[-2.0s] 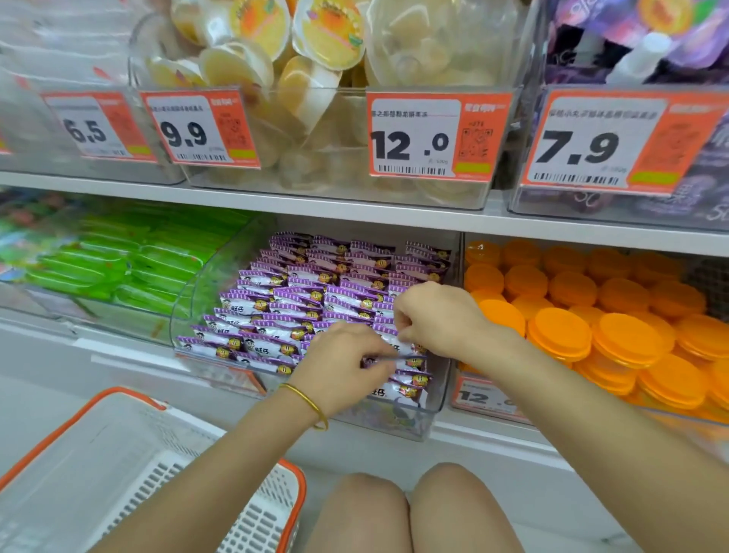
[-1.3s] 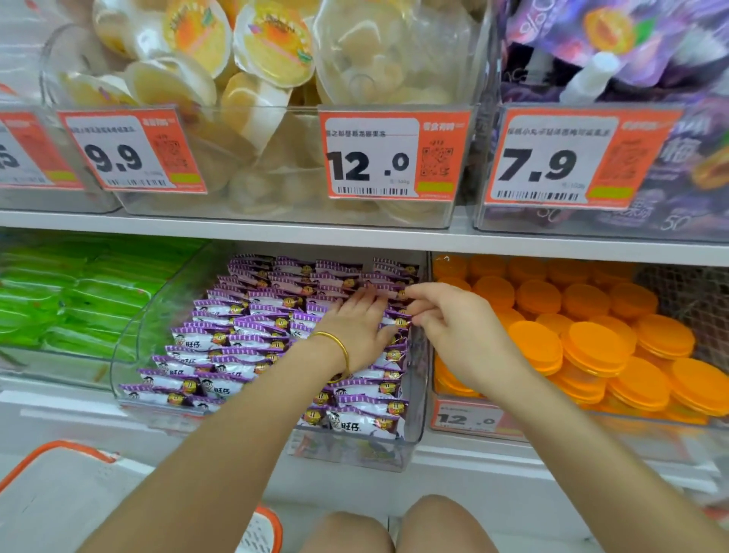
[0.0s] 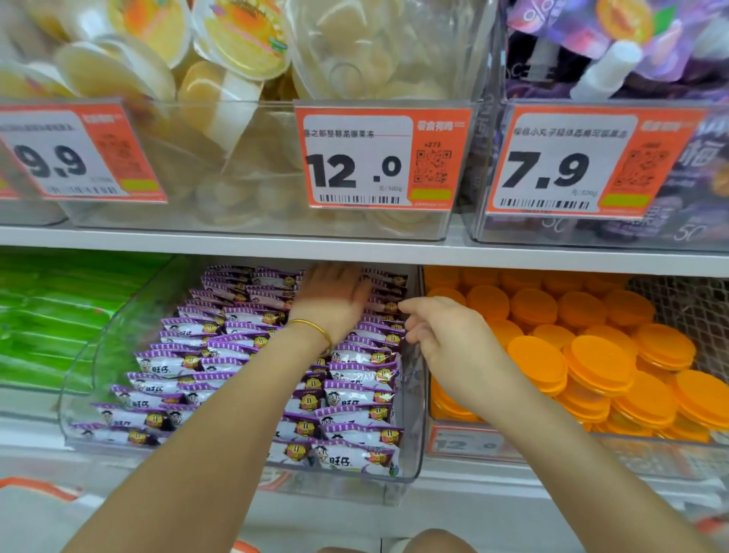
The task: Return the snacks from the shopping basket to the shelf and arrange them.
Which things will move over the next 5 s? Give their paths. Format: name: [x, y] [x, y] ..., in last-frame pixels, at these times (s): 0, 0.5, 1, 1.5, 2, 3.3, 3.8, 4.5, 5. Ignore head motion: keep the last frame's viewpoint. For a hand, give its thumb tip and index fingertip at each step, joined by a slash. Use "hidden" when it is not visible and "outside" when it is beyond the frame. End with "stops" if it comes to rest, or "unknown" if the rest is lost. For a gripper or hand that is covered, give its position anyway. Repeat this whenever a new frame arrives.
purple and white snack packet: hidden hidden hidden hidden hidden [343, 405] [342, 401] [355, 321] [359, 323]
left hand: [368, 282]/[362, 270] [326, 300]/[322, 274] [240, 299]/[238, 276] [237, 305]/[235, 274] [257, 330]/[261, 294] [321, 419]/[343, 379] [310, 431]/[334, 373] [341, 365]/[348, 331] [339, 360]/[346, 330]
right hand: [421, 325]/[391, 289] [418, 326]/[389, 292] [287, 308]/[291, 284] [274, 297]/[285, 276] [275, 335]/[293, 303] [355, 408]/[355, 409] [343, 428]/[352, 439] [380, 319]/[368, 317] [372, 313]/[367, 306]

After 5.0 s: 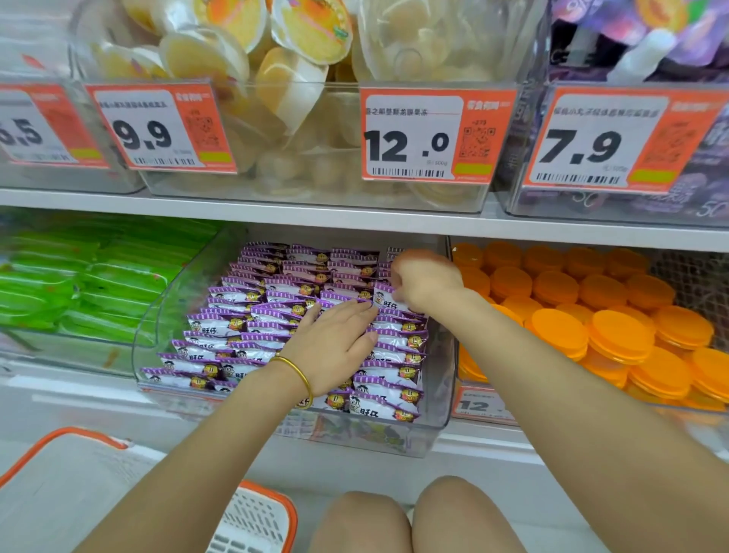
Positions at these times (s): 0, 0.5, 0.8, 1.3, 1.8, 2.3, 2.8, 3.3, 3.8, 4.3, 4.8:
clear bin of purple snack packets: [302, 336] [302, 336] [302, 336] [302, 336] [302, 336] [310, 337] [320, 310] stops
purple and white snack packet: [390, 296] [387, 271] [389, 270] [387, 270] hidden hidden hidden hidden hidden hidden hidden
left hand: [373, 327]/[378, 302] [370, 313]/[371, 285] [371, 316]/[375, 290] [365, 305]/[368, 281] [326, 311]/[329, 282] [276, 380]/[270, 344] [300, 326]/[288, 285] [301, 338]/[290, 308] [316, 313]/[312, 280] [322, 312]/[321, 280] [508, 314]/[490, 262]
right hand: [402, 288]/[397, 282] [408, 283]/[397, 284] [399, 279]/[399, 275] [402, 291]/[394, 283] [346, 316]/[376, 286] [330, 428]/[347, 414] [339, 356]/[352, 355] [338, 387]/[350, 377] [356, 321]/[381, 289] [357, 322]/[383, 292] [577, 314]/[547, 275]

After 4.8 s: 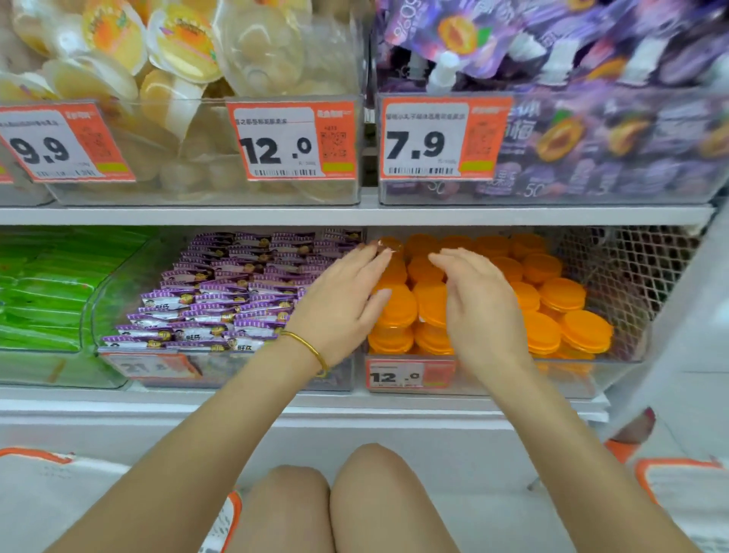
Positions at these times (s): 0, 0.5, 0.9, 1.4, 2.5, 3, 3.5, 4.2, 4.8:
left hand: [390, 289]/[387, 248] [445, 321]/[454, 280] [456, 323]/[458, 274] [455, 324]/[458, 276] [426, 313]/[416, 273] [325, 260]/[328, 251] [329, 254]/[344, 248] [341, 273]/[339, 250] [234, 290]/[229, 272]
right hand: [455, 286]/[433, 255] [488, 302]/[471, 278] [494, 302]/[478, 279] [506, 298]/[485, 279] [473, 282]/[461, 260] [374, 245]/[366, 236] [367, 241]/[365, 244] [370, 250]/[362, 243] [345, 266]/[332, 251]

